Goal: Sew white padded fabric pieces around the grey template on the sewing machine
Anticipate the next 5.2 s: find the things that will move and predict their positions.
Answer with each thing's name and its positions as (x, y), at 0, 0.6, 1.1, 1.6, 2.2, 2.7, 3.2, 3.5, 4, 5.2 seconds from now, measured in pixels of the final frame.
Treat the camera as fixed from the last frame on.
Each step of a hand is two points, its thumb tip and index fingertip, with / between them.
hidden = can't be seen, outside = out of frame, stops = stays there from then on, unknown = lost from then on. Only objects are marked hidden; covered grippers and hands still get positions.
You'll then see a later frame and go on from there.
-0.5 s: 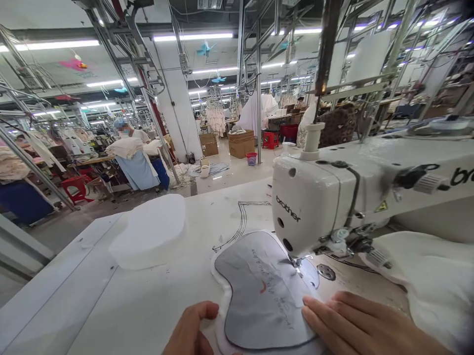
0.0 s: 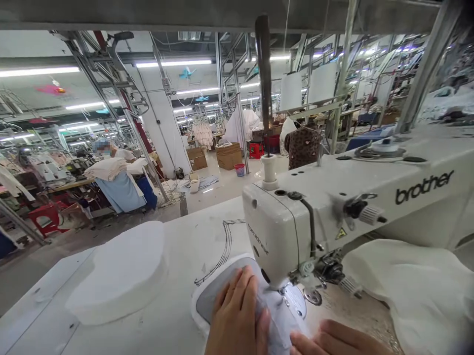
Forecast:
grey template: (253, 311) (257, 330) (263, 335) (269, 330) (268, 334) (264, 325) (265, 321) (260, 320) (250, 312) (240, 307)
white padded fabric piece: (252, 312) (258, 335) (263, 340) (271, 336) (268, 339) (265, 330) (265, 326) (260, 323) (256, 320) (250, 319)
left hand: (257, 306)/(257, 275) (260, 304)/(257, 278) (270, 317)/(258, 287) (269, 329)/(264, 284) (273, 351)/(267, 284) (282, 352)/(268, 292) (290, 341)/(267, 293) (272, 330)/(256, 294) (290, 330)/(299, 318) (268, 319)/(281, 305)

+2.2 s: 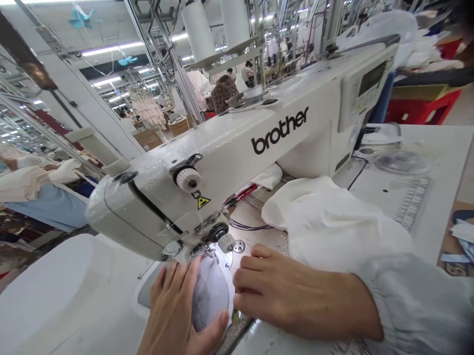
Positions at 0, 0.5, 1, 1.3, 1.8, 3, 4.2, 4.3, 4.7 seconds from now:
grey template: (194, 301) (191, 295) (190, 293) (191, 291) (172, 294) (167, 292) (169, 297) (169, 298) (164, 302)
white padded fabric piece: (194, 305) (191, 299) (191, 296) (191, 294) (177, 298) (177, 297) (184, 300) (184, 301) (180, 305)
left hand: (212, 304)/(200, 257) (216, 303)/(202, 263) (217, 295)/(200, 265) (209, 290)/(197, 267) (207, 291)/(218, 276) (198, 287)/(211, 270) (197, 290)/(209, 265) (197, 290)/(209, 266) (200, 287)/(207, 263)
right hand: (242, 300)/(252, 305) (241, 317)/(230, 315) (237, 313)/(224, 311) (232, 305)/(223, 304) (230, 300)/(222, 301) (238, 289)/(229, 293) (234, 286)/(232, 288) (236, 285)/(233, 288) (240, 278)/(239, 285)

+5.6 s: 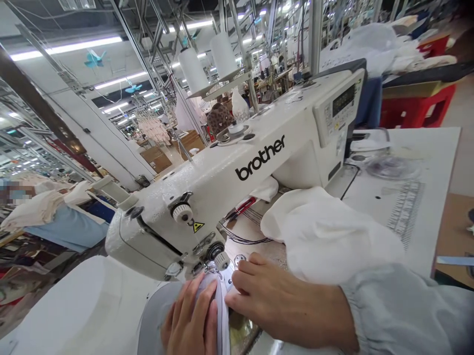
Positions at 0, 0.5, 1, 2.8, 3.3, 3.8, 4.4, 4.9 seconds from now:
grey template: (176, 323) (175, 326) (181, 332) (188, 340) (185, 332) (180, 324) (171, 323) (167, 328)
white padded fabric piece: (189, 323) (188, 325) (191, 331) (195, 338) (191, 335) (188, 326) (182, 325) (182, 328)
left hand: (208, 304)/(212, 282) (208, 305)/(212, 281) (212, 305)/(215, 284) (218, 317)/(218, 286) (215, 300)/(211, 276) (208, 284)/(205, 280) (212, 306)/(221, 295) (209, 299)/(218, 285)

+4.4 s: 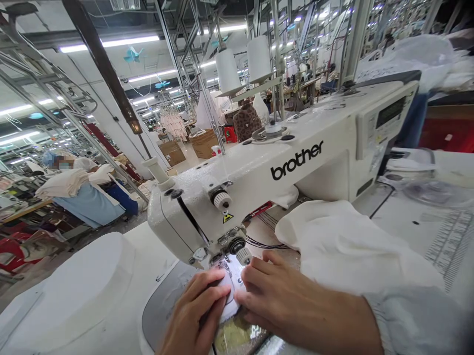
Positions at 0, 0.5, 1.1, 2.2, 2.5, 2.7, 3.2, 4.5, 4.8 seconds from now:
grey template: (181, 306) (177, 309) (175, 316) (184, 317) (192, 319) (197, 322) (201, 322) (220, 334) (222, 327)
white padded fabric piece: (191, 310) (191, 313) (191, 318) (200, 316) (203, 317) (207, 319) (212, 316) (225, 328) (226, 321)
left hand: (220, 299)/(231, 291) (218, 292)/(227, 280) (216, 294)/(225, 279) (214, 299)/(226, 277) (215, 299)/(225, 277) (216, 299)/(223, 276) (218, 296)/(221, 274) (224, 299)/(223, 275) (228, 308)/(224, 279)
right hand: (243, 312)/(250, 304) (245, 299)/(246, 298) (243, 293)/(247, 291) (246, 304)/(250, 308) (240, 320)/(247, 306) (241, 321)/(249, 308) (259, 345)/(258, 335) (271, 302)/(270, 316) (277, 318)/(273, 322)

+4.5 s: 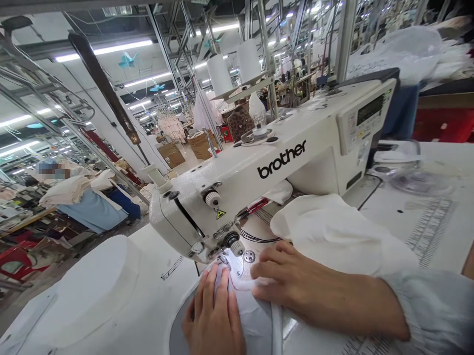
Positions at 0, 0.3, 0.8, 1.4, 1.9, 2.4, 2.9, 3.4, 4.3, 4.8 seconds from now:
grey template: (221, 321) (222, 315) (222, 311) (217, 306) (216, 302) (214, 298) (213, 294) (208, 289) (203, 279) (206, 272)
white padded fabric piece: (225, 316) (227, 309) (225, 309) (220, 306) (219, 303) (216, 301) (216, 297) (211, 294) (206, 284) (208, 276)
left hand: (224, 290)/(223, 270) (228, 299)/(224, 273) (226, 287)/(221, 266) (223, 281)/(221, 265) (219, 280)/(219, 264) (219, 277)/(220, 267) (216, 274)/(213, 265) (217, 273)/(215, 282) (225, 279)/(222, 282) (223, 272)/(204, 293)
right hand: (267, 290)/(266, 302) (272, 304)/(269, 308) (264, 285)/(260, 292) (260, 282)/(256, 285) (255, 281)/(256, 287) (252, 287)/(247, 287) (251, 286)/(256, 294) (245, 291)/(254, 300) (246, 294)/(244, 299) (244, 294)/(242, 295)

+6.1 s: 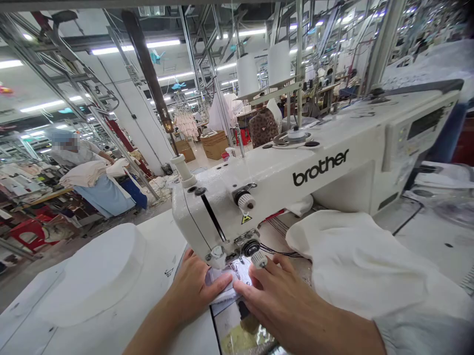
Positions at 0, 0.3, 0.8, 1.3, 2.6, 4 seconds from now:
grey template: (211, 273) (210, 272) (205, 274) (197, 286) (189, 302) (191, 313)
white padded fabric piece: (213, 277) (213, 276) (207, 277) (200, 289) (195, 305) (200, 315)
left hand: (228, 272)/(215, 284) (227, 271)/(224, 273) (227, 272)/(220, 278) (221, 277)/(215, 272) (222, 290)/(229, 274) (230, 299)/(231, 275)
right hand: (256, 297)/(240, 290) (259, 294)/(244, 291) (258, 294)/(253, 302) (258, 294)/(253, 298) (252, 302)/(252, 303) (258, 297)/(255, 303)

